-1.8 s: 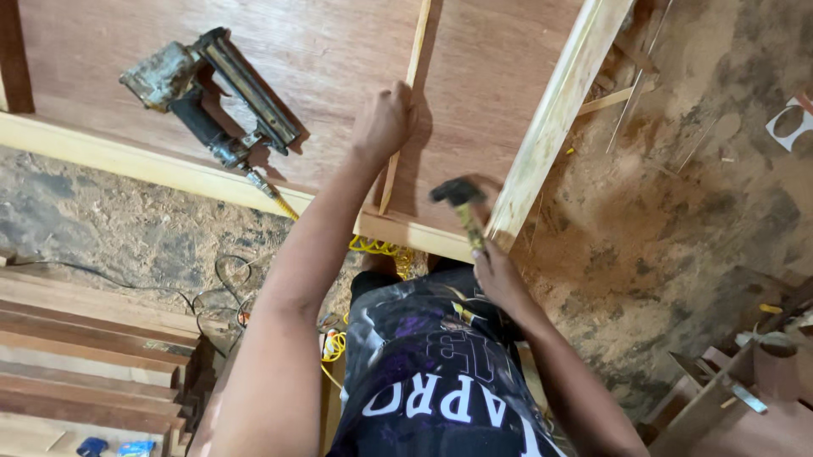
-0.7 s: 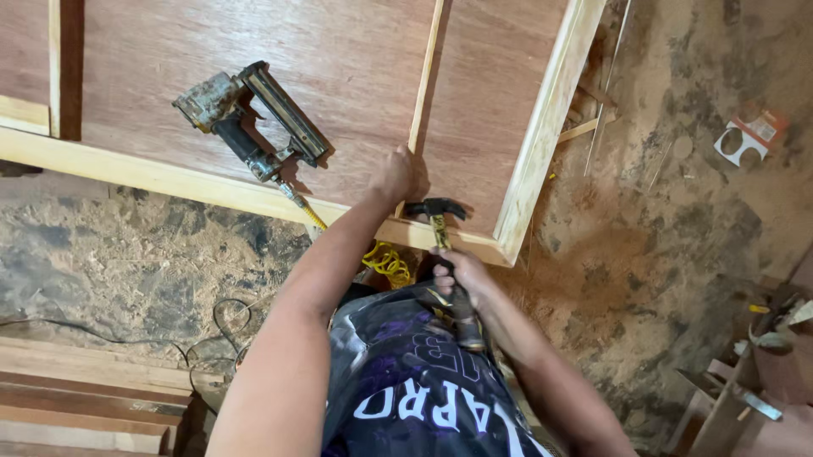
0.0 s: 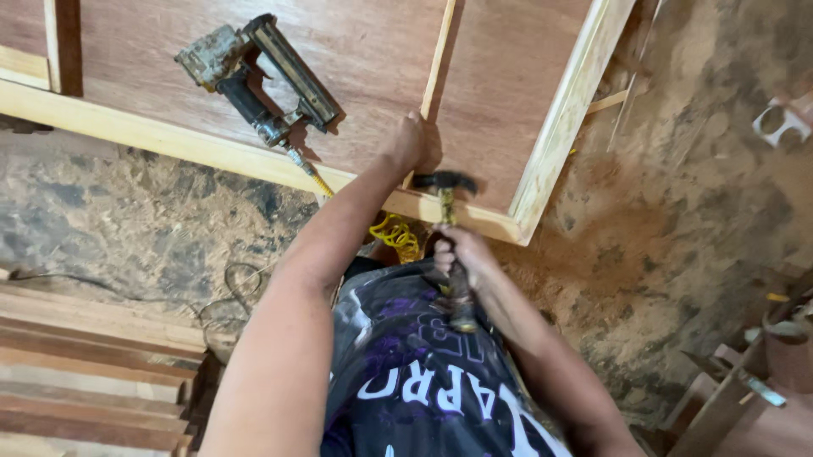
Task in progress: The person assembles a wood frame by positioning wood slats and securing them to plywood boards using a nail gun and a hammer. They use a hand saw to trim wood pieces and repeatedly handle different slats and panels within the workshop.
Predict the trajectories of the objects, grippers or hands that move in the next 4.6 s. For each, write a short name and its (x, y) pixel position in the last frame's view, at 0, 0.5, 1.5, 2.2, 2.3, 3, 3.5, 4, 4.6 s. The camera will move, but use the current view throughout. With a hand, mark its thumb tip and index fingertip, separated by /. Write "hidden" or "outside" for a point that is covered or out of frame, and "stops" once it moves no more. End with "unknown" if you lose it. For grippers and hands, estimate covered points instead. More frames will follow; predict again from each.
claw hammer with yellow and black handle: (450, 226) (458, 225) outside outside outside outside (511, 196) (478, 210) (454, 213)
thin light wood slat: (442, 44) (447, 36) (452, 15) (453, 11) (453, 11) (455, 4) (446, 42) (450, 44) (450, 60)
left hand: (423, 138)/(416, 131) (420, 137)/(413, 132) (434, 109)/(422, 112) (435, 111)/(423, 111) (435, 112)/(424, 111) (440, 106)/(429, 102) (435, 156)/(419, 131) (432, 152)/(416, 140) (395, 191)/(423, 180)
right hand: (447, 229)/(438, 229) (444, 234)/(441, 236) outside outside outside outside (513, 212)/(509, 226) (477, 223)/(476, 234) (460, 229)/(467, 241)

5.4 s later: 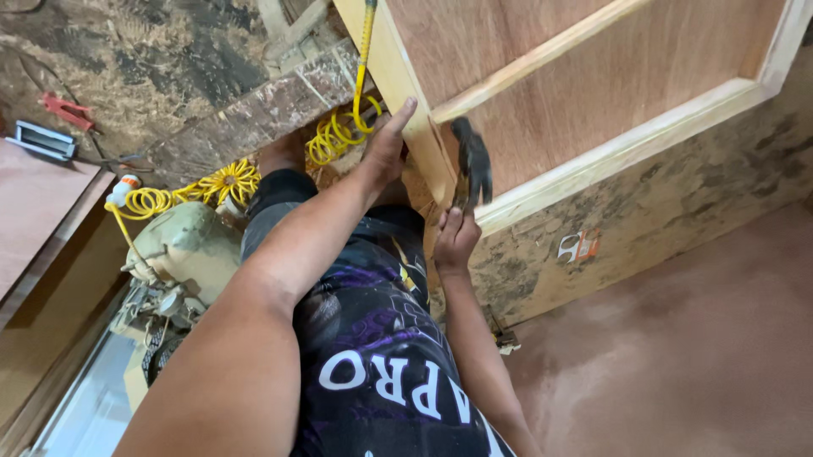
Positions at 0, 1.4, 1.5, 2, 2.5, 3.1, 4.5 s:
thin light wood slat: (559, 44) (559, 44) (559, 44) (610, 1) outside (671, 2) (698, 85)
left hand: (412, 101)/(427, 109) (371, 111)/(388, 121) (395, 125)/(394, 146) (476, 89)/(470, 67) (470, 82)/(465, 64) (468, 77)/(465, 62) (394, 109)/(408, 110)
right hand: (457, 205)/(445, 209) (449, 207)/(441, 218) (463, 212)/(458, 210) (463, 194)/(458, 194) (463, 183)/(459, 187) (458, 186)/(456, 190) (455, 205)/(441, 214)

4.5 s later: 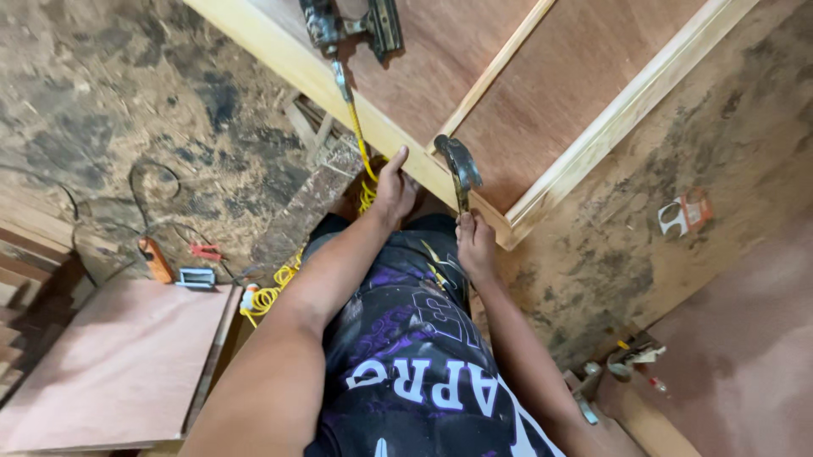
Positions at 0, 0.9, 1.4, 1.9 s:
claw hammer with yellow and black handle: (462, 197) (539, 174) (544, 215) hidden
gray pneumatic nail gun: (349, 22) outside (441, 121) (514, 229)
left hand: (403, 150)/(416, 149) (318, 24)/(285, 13) (442, 168)/(432, 157) (455, 243)/(469, 256)
right hand: (465, 213)/(458, 225) (536, 187)/(545, 189) (421, 159)/(449, 126) (509, 235)/(502, 242)

